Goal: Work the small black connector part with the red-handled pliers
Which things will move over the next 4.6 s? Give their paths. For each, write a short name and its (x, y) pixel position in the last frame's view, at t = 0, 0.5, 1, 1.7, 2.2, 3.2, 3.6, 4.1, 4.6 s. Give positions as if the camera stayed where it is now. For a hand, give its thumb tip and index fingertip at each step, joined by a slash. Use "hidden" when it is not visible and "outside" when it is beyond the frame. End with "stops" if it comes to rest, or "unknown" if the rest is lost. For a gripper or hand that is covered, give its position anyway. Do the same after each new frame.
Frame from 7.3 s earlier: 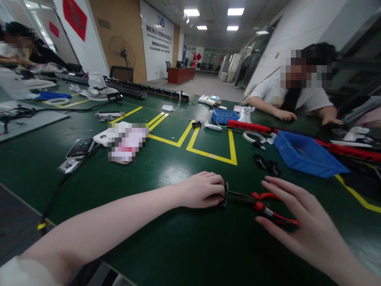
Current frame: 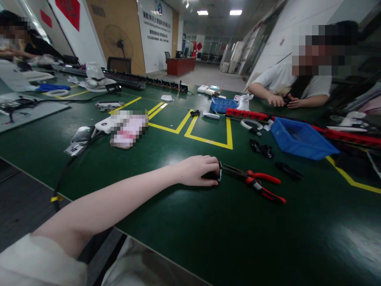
left hand: (217, 184)/(217, 176) (217, 184)/(216, 177) (216, 183)/(215, 176) (216, 181)/(214, 176) (215, 182)/(214, 176) (215, 183)/(211, 171) (214, 180)/(217, 172) (214, 181)/(217, 172) (216, 182)/(221, 170)

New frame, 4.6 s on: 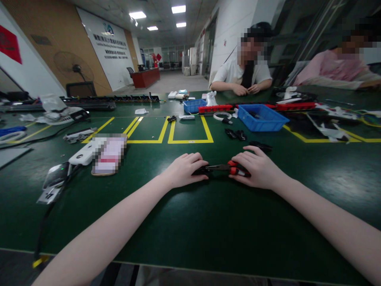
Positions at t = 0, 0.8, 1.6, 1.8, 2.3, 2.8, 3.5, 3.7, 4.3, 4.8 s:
small black connector part: (203, 170) (203, 170) (201, 171) (202, 172) (201, 174) (203, 173) (204, 173) (202, 174) (205, 175) (208, 176)
left hand: (207, 177)/(208, 164) (207, 176)/(207, 165) (205, 176)/(206, 165) (206, 178)/(207, 166) (205, 178)/(208, 167) (205, 178)/(209, 168) (205, 178)/(209, 167) (208, 181)/(212, 162) (218, 175)/(214, 171) (211, 165)/(210, 163)
right hand: (230, 174)/(230, 163) (230, 174)/(230, 162) (229, 175)/(229, 163) (231, 176)/(231, 164) (232, 176)/(231, 164) (237, 171)/(234, 158) (239, 164)/(237, 154) (239, 166)/(239, 156) (239, 167)/(235, 158) (238, 172)/(229, 155)

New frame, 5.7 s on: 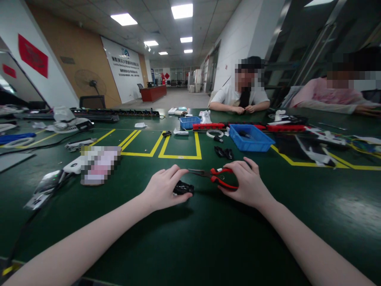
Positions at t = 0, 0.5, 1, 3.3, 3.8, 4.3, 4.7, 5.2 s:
red-handled pliers: (214, 176) (215, 177) (214, 178) (209, 182) (210, 183) (209, 185) (208, 185) (204, 185)
small black connector part: (184, 188) (186, 188) (181, 188) (180, 181) (179, 183) stops
left hand: (189, 192)/(186, 172) (190, 195)/(194, 186) (185, 193)/(192, 183) unknown
right hand: (221, 185)/(223, 169) (219, 188)/(222, 170) (220, 188)/(219, 167) (216, 190)/(214, 175) (217, 191)/(213, 175) (216, 194)/(213, 177) (215, 194)/(212, 178) (211, 195)/(210, 178)

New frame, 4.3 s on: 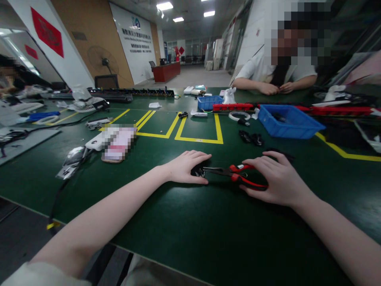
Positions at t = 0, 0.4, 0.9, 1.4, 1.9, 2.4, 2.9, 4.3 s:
red-handled pliers: (235, 173) (234, 174) (229, 173) (228, 175) (228, 177) (233, 173) stops
left hand: (207, 184)/(214, 155) (208, 178)/(211, 164) (208, 180)/(211, 166) (209, 186)/(201, 172) (209, 189)/(198, 175) (210, 179)/(201, 169) (210, 179)/(198, 169) (208, 177)/(202, 167)
right hand: (243, 185)/(241, 165) (242, 185)/(241, 166) (237, 184)/(237, 166) (236, 187)/(236, 169) (235, 188)/(235, 171) (239, 183)/(241, 167) (239, 182)/(242, 166) (238, 183)/(239, 167)

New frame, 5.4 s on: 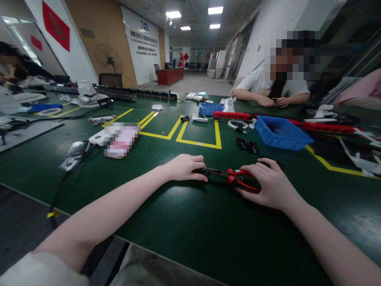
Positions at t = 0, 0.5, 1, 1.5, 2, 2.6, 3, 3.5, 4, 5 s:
left hand: (207, 180)/(203, 172) (202, 178)/(208, 165) (197, 174)/(210, 161) (204, 181)/(210, 163) (204, 181)/(210, 163) (204, 181)/(209, 162) (204, 181)/(209, 162) (204, 183)/(211, 161) (204, 186)/(210, 162) (206, 183)/(209, 164)

